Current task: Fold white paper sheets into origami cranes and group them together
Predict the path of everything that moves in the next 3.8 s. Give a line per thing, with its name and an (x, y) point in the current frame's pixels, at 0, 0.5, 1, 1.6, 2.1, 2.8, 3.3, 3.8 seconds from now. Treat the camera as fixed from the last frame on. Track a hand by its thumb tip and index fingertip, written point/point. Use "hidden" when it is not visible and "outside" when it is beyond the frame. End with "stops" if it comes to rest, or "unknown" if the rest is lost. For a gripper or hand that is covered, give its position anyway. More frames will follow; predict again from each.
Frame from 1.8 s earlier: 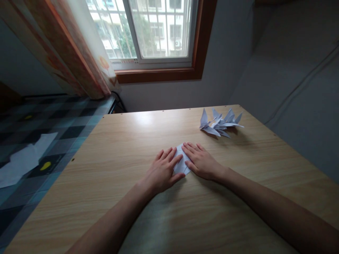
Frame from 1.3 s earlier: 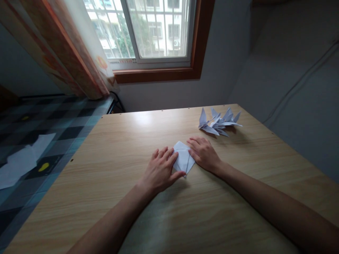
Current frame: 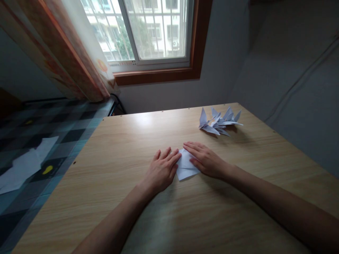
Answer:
partly folded white origami paper: (186, 163) (185, 162) (187, 161) (187, 164) (186, 174) (183, 169) (182, 163) (179, 162)
left hand: (176, 165)/(181, 154) (175, 165)/(179, 153) (182, 173)/(180, 152) (181, 170)/(179, 163) (179, 167)/(179, 169) (175, 162)/(169, 160) (172, 158)/(170, 154) (173, 158)/(174, 159)
right hand: (192, 160)/(183, 149) (198, 167)/(187, 158) (202, 163)/(195, 152) (199, 170)/(194, 169) (193, 164)/(192, 166) (187, 159)/(189, 158) (186, 154)/(191, 153) (185, 157)/(188, 152)

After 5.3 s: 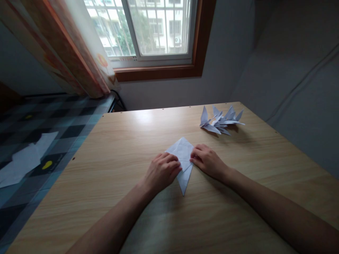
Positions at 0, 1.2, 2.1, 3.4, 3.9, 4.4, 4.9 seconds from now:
partly folded white origami paper: (183, 162) (182, 158) (173, 154) (190, 167) (187, 164) (188, 161) (185, 155)
left hand: (181, 167)/(180, 169) (171, 166)/(179, 159) (166, 150)/(169, 157) (177, 166)/(182, 163) (183, 171)/(182, 168) (177, 165)/(176, 152) (173, 155)/(157, 136)
right hand: (191, 159)/(192, 160) (191, 163)/(188, 164) (197, 153)/(196, 137) (194, 155)/(190, 151) (189, 165)/(191, 159) (195, 159)/(191, 142) (192, 154)/(193, 148)

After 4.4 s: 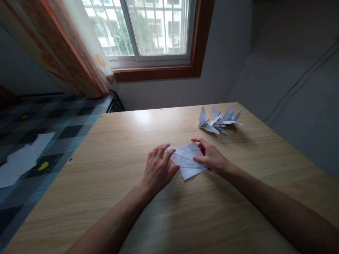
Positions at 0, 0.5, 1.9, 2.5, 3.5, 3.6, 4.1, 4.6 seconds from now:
partly folded white origami paper: (188, 160) (184, 155) (179, 147) (185, 149) (181, 153) (181, 153) (182, 152) (185, 156)
left hand: (177, 164)/(176, 152) (172, 154)/(156, 135) (174, 157)/(169, 153) (168, 164)/(176, 156) (174, 160)/(175, 154) (174, 160)/(176, 153) (176, 165)/(180, 163) (179, 163)/(178, 160)
right hand: (194, 158)/(191, 141) (191, 153)/(193, 147) (189, 157)/(190, 146) (193, 153)/(193, 142) (190, 158)/(188, 158) (190, 159)/(187, 160) (196, 167)/(193, 171) (194, 181)/(194, 187)

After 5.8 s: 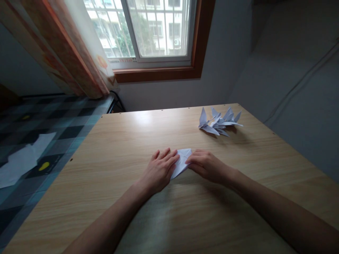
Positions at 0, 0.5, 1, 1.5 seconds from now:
left hand: (175, 165)/(180, 158) (178, 168)/(180, 157) (176, 166)/(181, 157) (181, 174)/(181, 157)
right hand: (190, 165)/(186, 166) (189, 159)/(185, 155) (188, 175)/(183, 170) (193, 167)/(190, 161)

